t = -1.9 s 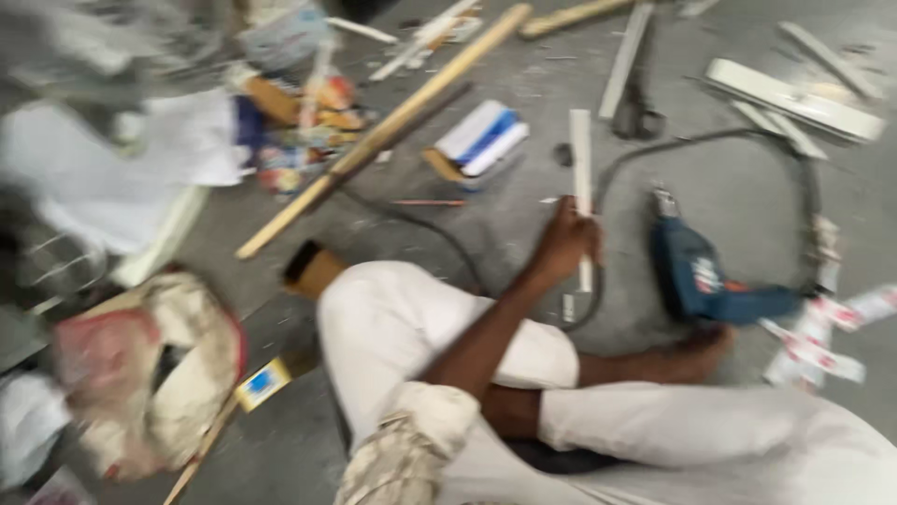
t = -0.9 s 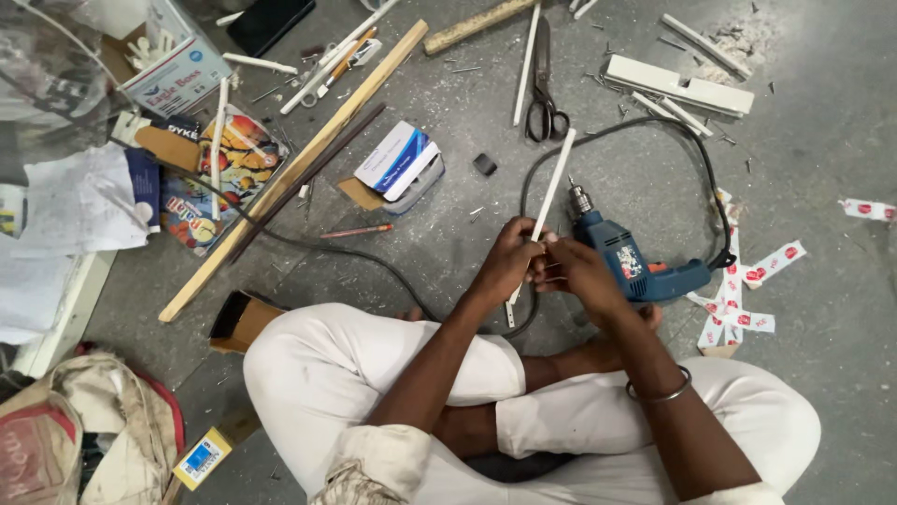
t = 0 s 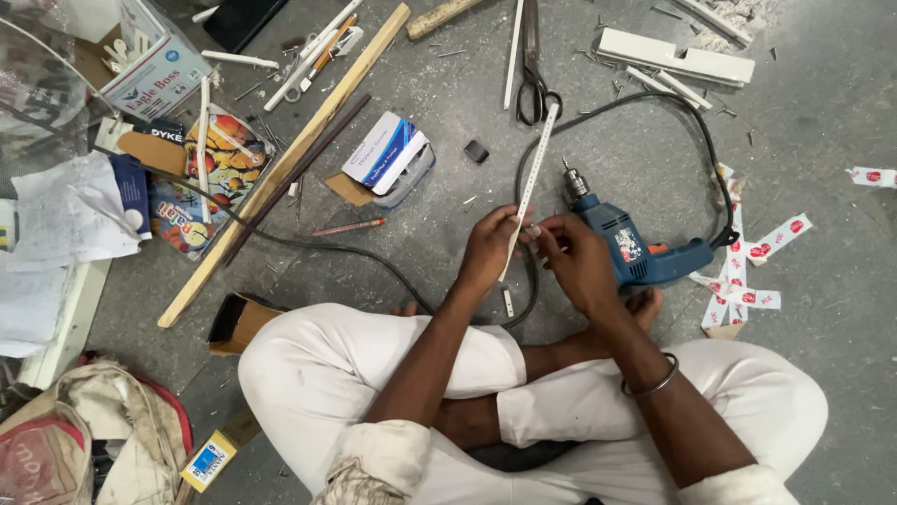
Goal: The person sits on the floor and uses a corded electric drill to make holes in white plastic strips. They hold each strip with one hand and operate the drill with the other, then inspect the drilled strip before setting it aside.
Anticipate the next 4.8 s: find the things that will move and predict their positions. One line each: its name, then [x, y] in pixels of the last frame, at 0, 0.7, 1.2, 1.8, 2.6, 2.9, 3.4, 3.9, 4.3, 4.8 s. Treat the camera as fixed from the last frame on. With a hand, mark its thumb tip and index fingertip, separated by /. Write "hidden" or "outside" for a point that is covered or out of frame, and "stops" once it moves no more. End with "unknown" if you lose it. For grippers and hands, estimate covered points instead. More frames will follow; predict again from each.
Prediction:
white plastic strip: [527, 194] [513, 194] [503, 186] [508, 185] [500, 187] [488, 179] [475, 181] [467, 176] [441, 168] [472, 177]
left hand: [516, 219]/[529, 212] [521, 225]/[523, 217] [522, 219]/[516, 211] [524, 220]/[519, 214] [516, 220]/[510, 211] [508, 210]/[505, 204] [496, 205]/[493, 197] [482, 193]/[480, 186] [457, 183]/[454, 175] [486, 196]/[483, 187]

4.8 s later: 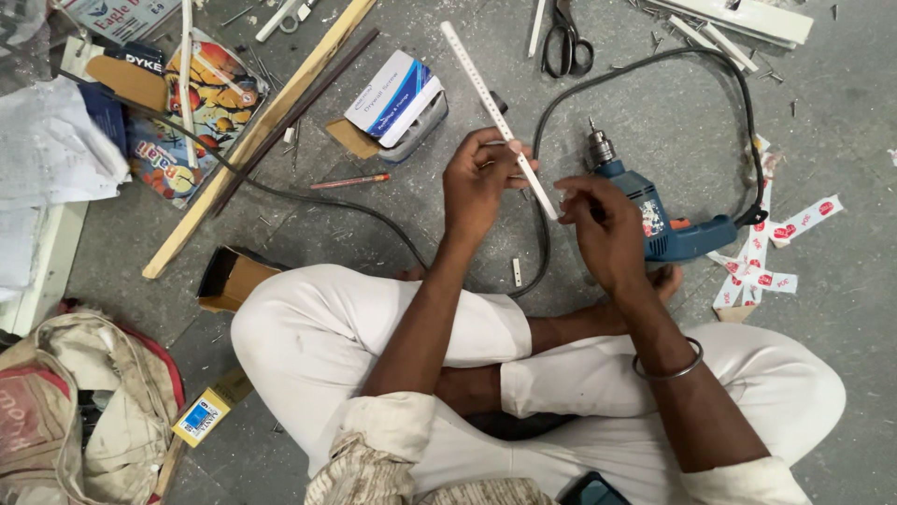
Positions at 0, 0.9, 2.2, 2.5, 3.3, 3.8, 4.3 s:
white plastic strip: [500, 122] [517, 125] [502, 131] [502, 138] [518, 137] [529, 135] [527, 135]
left hand: [514, 146]/[510, 135] [532, 160]/[530, 151] [513, 156]/[512, 148] [512, 159]/[508, 151] [527, 170]/[534, 155] [543, 190]/[544, 157] [543, 188]/[545, 173]
right hand: [577, 203]/[559, 184] [551, 211]/[551, 201] [543, 228]/[538, 212] [550, 221]/[550, 202] [543, 221]/[549, 216] [543, 221]/[549, 220] [543, 221]/[553, 211]

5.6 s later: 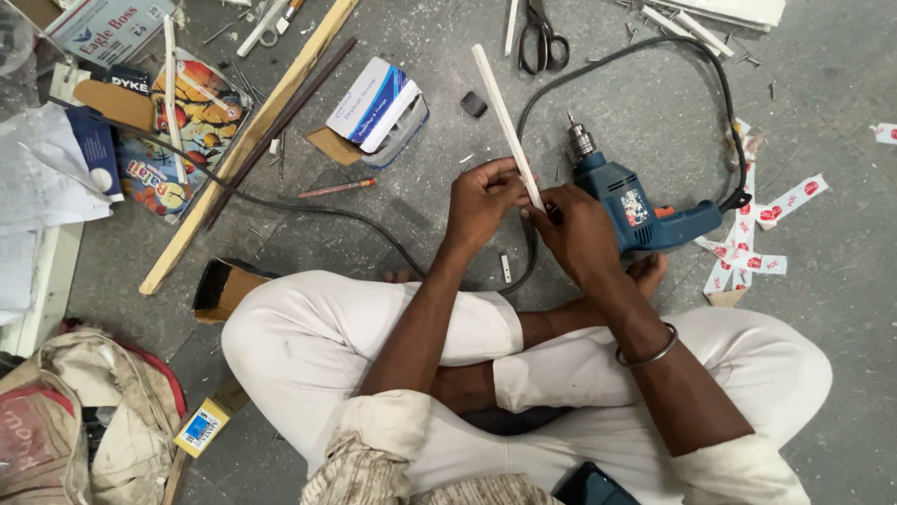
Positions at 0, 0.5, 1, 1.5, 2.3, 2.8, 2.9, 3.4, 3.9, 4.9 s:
white plastic strip: [510, 130] [513, 127] [514, 125] [512, 122] [521, 124] [515, 126] [516, 128] [518, 122] [521, 133] [505, 160]
left hand: [520, 182]/[526, 167] [527, 182]/[531, 170] [525, 172]/[530, 159] [526, 188]/[527, 177] [531, 177]/[532, 162] [528, 179]/[522, 177] [527, 179]/[523, 178] [525, 173]/[526, 162] [523, 171]/[518, 169] [376, 125]/[381, 127]
right hand: [528, 215]/[537, 202] [529, 216]/[540, 204] [530, 208]/[540, 194] [529, 213]/[538, 205] [537, 208]/[543, 195] [537, 207]/[543, 194] [537, 208]/[539, 194] [535, 208]/[542, 198] [534, 214]/[542, 209] [520, 232]/[511, 216]

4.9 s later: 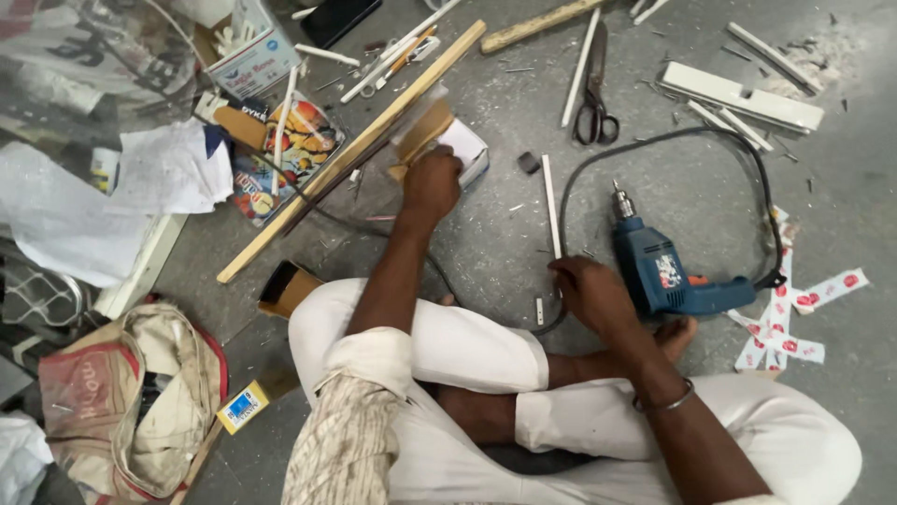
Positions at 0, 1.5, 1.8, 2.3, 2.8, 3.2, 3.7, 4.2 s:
blue corded electric drill: [655, 271] [643, 249] [627, 252] [632, 265] [633, 271] [632, 269] stops
left hand: [448, 176]/[452, 178] [539, 200]/[545, 193] [560, 233]/[558, 231] [567, 231]/[563, 234] [574, 233]/[571, 232] [575, 234]/[573, 233] [565, 215]/[563, 218] [570, 244]/[566, 239]
right hand: [557, 279]/[551, 265] [616, 266]/[669, 252] [605, 281]/[654, 246] [618, 311]/[665, 241] [647, 312]/[667, 257] [659, 311]/[660, 245] [663, 315]/[662, 244] [665, 303]/[659, 239]

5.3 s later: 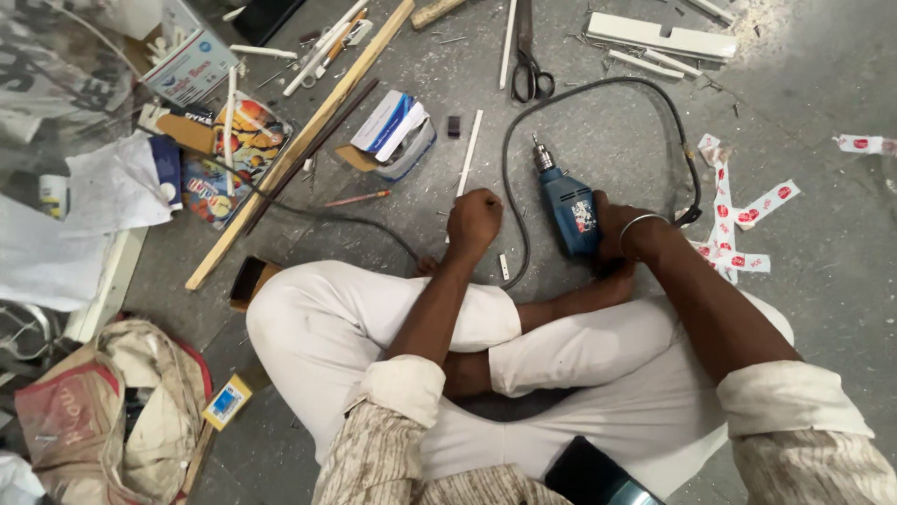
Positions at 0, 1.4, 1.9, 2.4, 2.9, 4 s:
white plastic strip: [467, 168] [457, 168] [457, 168] [457, 168] [454, 178] [435, 174]
blue corded electric drill: [573, 213] [529, 230] [545, 221] [579, 194] [606, 176] [565, 217]
left hand: [499, 205]/[499, 206] [456, 158]/[471, 166] [461, 165]/[473, 169] [475, 150]/[490, 142] [449, 212]/[438, 198] [451, 175]/[445, 170]
right hand: [605, 255]/[604, 202] [547, 286]/[551, 213] [571, 263]/[561, 201] [586, 242]/[595, 172] [616, 221]/[627, 161] [579, 252]/[578, 198]

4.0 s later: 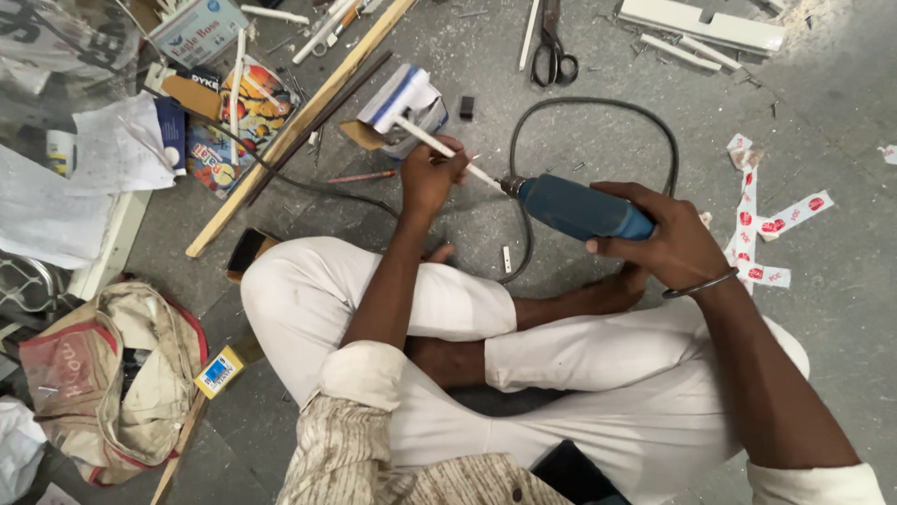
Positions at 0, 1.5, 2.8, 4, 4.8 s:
blue corded electric drill: [582, 210] [578, 209] [565, 218] [558, 215] [545, 224]
right hand: [593, 250]/[598, 191] [584, 253]/[593, 191] [572, 255]/[584, 200] [565, 254]/[575, 198] [548, 266]/[565, 204]

